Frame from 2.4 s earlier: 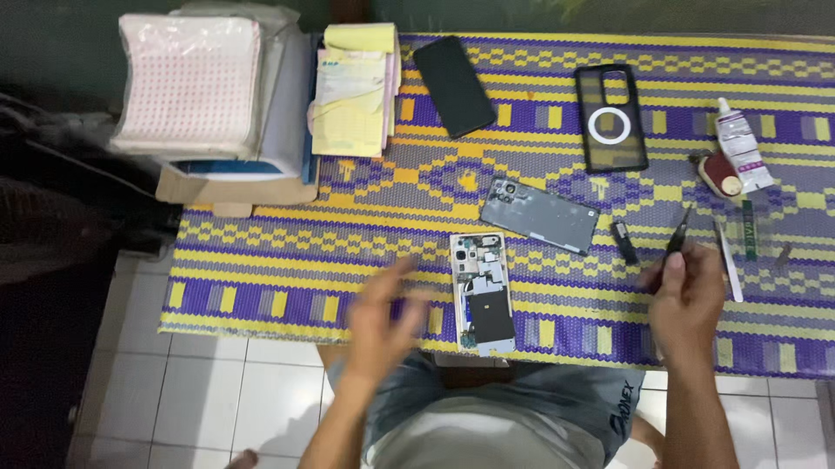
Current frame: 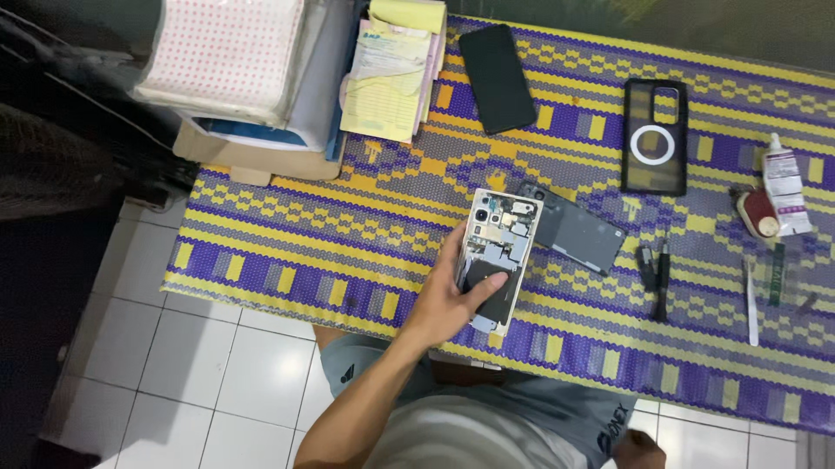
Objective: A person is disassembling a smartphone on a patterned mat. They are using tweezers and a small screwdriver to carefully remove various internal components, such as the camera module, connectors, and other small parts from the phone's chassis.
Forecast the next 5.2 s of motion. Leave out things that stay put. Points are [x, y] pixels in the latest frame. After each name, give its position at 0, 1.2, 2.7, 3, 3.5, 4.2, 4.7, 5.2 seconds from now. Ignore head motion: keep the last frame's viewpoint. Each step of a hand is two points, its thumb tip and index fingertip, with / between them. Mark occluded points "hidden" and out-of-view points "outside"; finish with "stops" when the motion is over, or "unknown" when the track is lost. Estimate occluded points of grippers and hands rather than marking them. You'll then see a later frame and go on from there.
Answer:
opened smartphone chassis: [497, 258] [534, 269] [500, 248] [431, 231] [464, 260] [532, 216] [537, 235] [549, 241]
black and silver charging coil plate: [494, 278] [531, 292] [607, 302] [602, 256] [484, 179] [472, 212] stops
narrow black flex cable: hidden hidden [520, 270] [455, 249] [479, 284] [545, 246] [549, 262] [554, 270]
wide black flex cable: hidden hidden [496, 275] [435, 256] [455, 282] [521, 241] [526, 262] [531, 268]
left hand: [504, 284]/[470, 228] [538, 289]/[524, 230] [506, 274]/[487, 217] [420, 259]/[405, 201] [419, 265]/[457, 219] [494, 203]/[562, 216] [547, 252]/[562, 225] [544, 262]/[553, 232]
right hand: [622, 420]/[624, 431] [548, 322]/[571, 283] [652, 267]/[657, 255] [615, 234]/[640, 198] [480, 190]/[485, 179] [546, 310]/[554, 264] [547, 319]/[555, 286] [572, 255]/[579, 246]

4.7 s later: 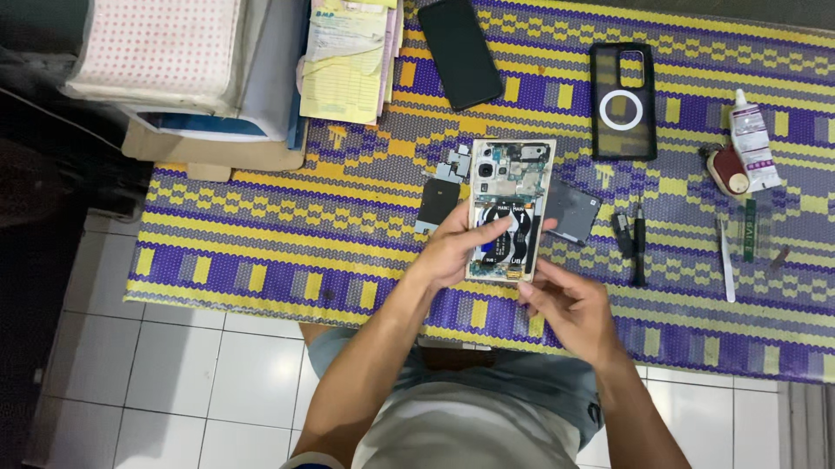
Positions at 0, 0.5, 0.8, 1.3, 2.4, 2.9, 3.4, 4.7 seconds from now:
opened smartphone chassis: [509, 211] [521, 217] [522, 217] [523, 217] [513, 210] [439, 167] [471, 190] [501, 207]
narrow black flex cable: [522, 237] [530, 246] [530, 244] [529, 247] [538, 243] [594, 230] [527, 179] hidden
wide black flex cable: [498, 240] [507, 247] [507, 247] [507, 248] [502, 237] [446, 199] [468, 219] [490, 235]
left hand: [518, 228]/[532, 199] [519, 239]/[526, 208] [519, 240]/[524, 211] [522, 241]/[528, 210] [513, 223]/[516, 201] [450, 186]/[451, 148] [431, 169]/[502, 167] [457, 183]/[518, 185]
right hand: [527, 297]/[534, 263] [545, 229]/[551, 219] [539, 218]/[543, 209] [532, 219]/[543, 215] [560, 226]/[567, 211] [606, 206]/[609, 196] [538, 157]/[543, 142] [511, 217]/[510, 210]

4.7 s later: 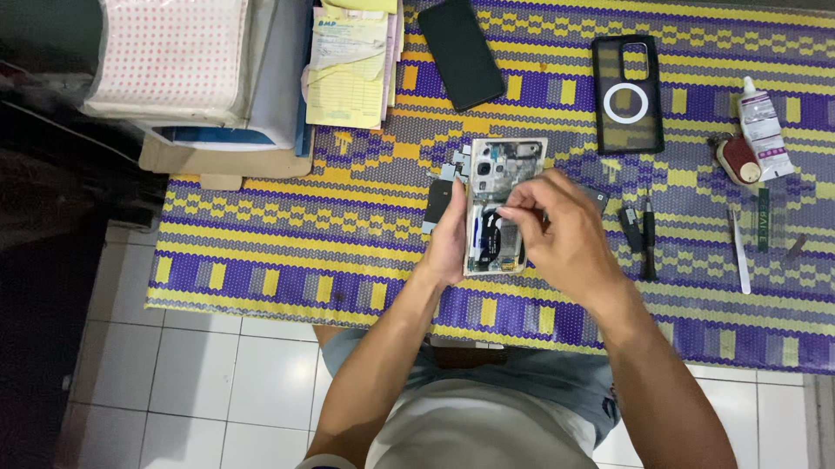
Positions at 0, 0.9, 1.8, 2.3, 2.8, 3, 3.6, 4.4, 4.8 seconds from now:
opened smartphone chassis: [502, 206] [459, 182] [494, 201] [494, 203] [493, 202] [484, 200] [423, 173] [478, 202] [498, 210]
wide black flex cable: [492, 234] [514, 175] hidden hidden hidden hidden [497, 168] hidden hidden
thin gray flex cable: hidden [440, 214] [465, 226] [467, 226] [470, 220] [515, 215] [521, 180] hidden hidden
left hand: [457, 184]/[519, 183] [393, 174]/[467, 144] [432, 193]/[504, 189] [434, 189]/[501, 198] [437, 189]/[504, 196] [422, 185]/[512, 178] [348, 185]/[426, 133] [410, 182]/[510, 177] [437, 188]/[518, 185]
right hand: [512, 216]/[511, 209] [515, 153]/[518, 141] [524, 194]/[524, 189] [479, 201]/[482, 201] [485, 206]/[490, 207] [530, 214]/[532, 206] [542, 161]/[549, 147] [550, 141]/[539, 137] [535, 183]/[550, 144]

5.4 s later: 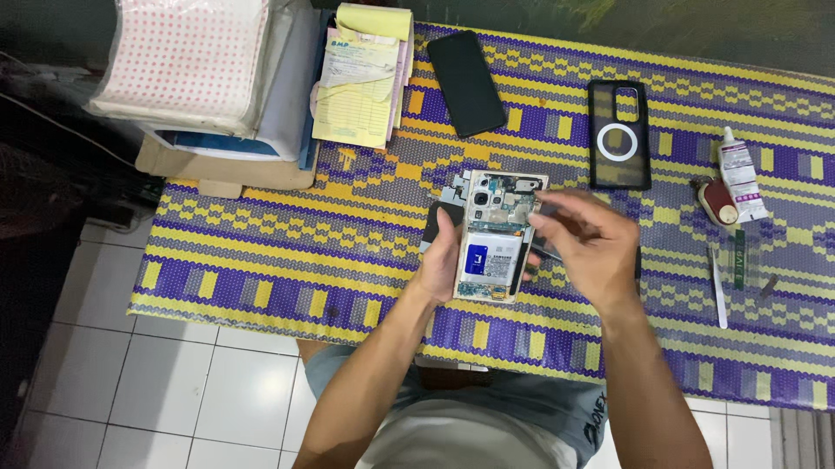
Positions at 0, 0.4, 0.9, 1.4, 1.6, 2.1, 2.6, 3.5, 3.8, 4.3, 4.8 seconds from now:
left hand: [444, 213]/[522, 215] [442, 214]/[521, 217] [438, 214]/[523, 222] [447, 219]/[520, 221] [448, 218]/[519, 222] [443, 217]/[518, 221] [440, 216]/[517, 221] [453, 226]/[524, 231] [463, 231]/[525, 231] [468, 228]/[531, 230] [472, 224]/[538, 229]
right hand: [535, 223]/[542, 202] [543, 212]/[549, 205] [548, 206]/[551, 198] [543, 211]/[542, 203] [542, 208]/[542, 206] [538, 210]/[540, 206] [536, 212]/[538, 205] [517, 211]/[516, 198] [523, 216]/[525, 202] [529, 214]/[530, 204] [531, 217]/[531, 210]

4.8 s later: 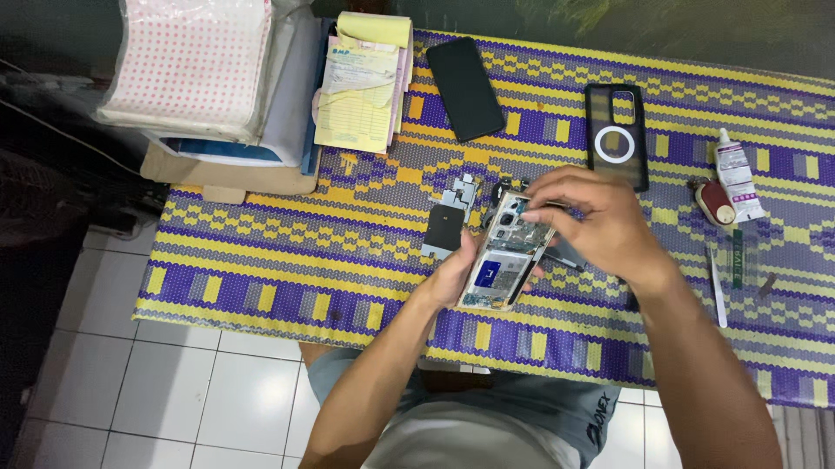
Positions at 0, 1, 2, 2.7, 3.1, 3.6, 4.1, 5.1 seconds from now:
silver tweezers: [716, 287] [716, 287] [716, 287] [716, 287] [716, 287] hidden hidden [564, 228]
left hand: [471, 226]/[537, 231] [437, 226]/[539, 239] [440, 223]/[543, 238] [455, 226]/[533, 243] [462, 230]/[531, 251] [470, 203]/[527, 215] [470, 225]/[532, 210] [470, 214]/[526, 195]
right hand: [529, 219]/[530, 212] [546, 220]/[537, 199] [544, 221]/[532, 202] [547, 229]/[535, 213] [544, 228]/[541, 222] [679, 207]/[686, 200] [717, 262]/[716, 269] [562, 244]/[553, 235]

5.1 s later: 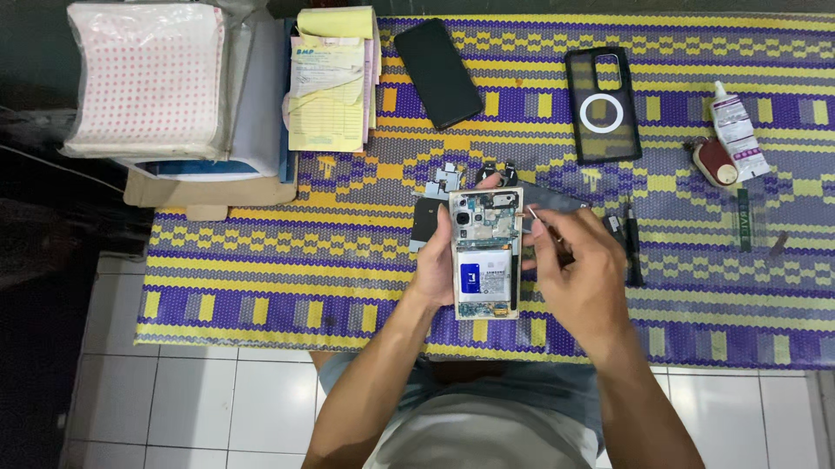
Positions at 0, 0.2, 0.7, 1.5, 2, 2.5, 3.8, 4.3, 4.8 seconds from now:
opened smartphone chassis: [487, 254] [489, 255] [487, 255] [487, 251] [490, 254] [490, 255] [495, 267] [500, 269] [502, 269]
silver tweezers: [536, 218] [533, 217] [500, 225] [492, 220] [495, 222] [499, 223] [559, 236] stops
left hand: [445, 209]/[504, 182] [461, 220]/[498, 185] [503, 235]/[501, 193] [497, 224]/[494, 193] [502, 228]/[498, 198] [504, 228]/[497, 199] [504, 237]/[498, 197] [513, 248]/[507, 211] [516, 247]/[507, 210]
right hand: [544, 231]/[535, 222] [539, 230]/[532, 219] [504, 236]/[507, 230] [498, 228]/[501, 225] [501, 231]/[503, 227] [506, 234]/[506, 230] [545, 229]/[535, 218] [538, 233]/[535, 224] [534, 235]/[536, 233]

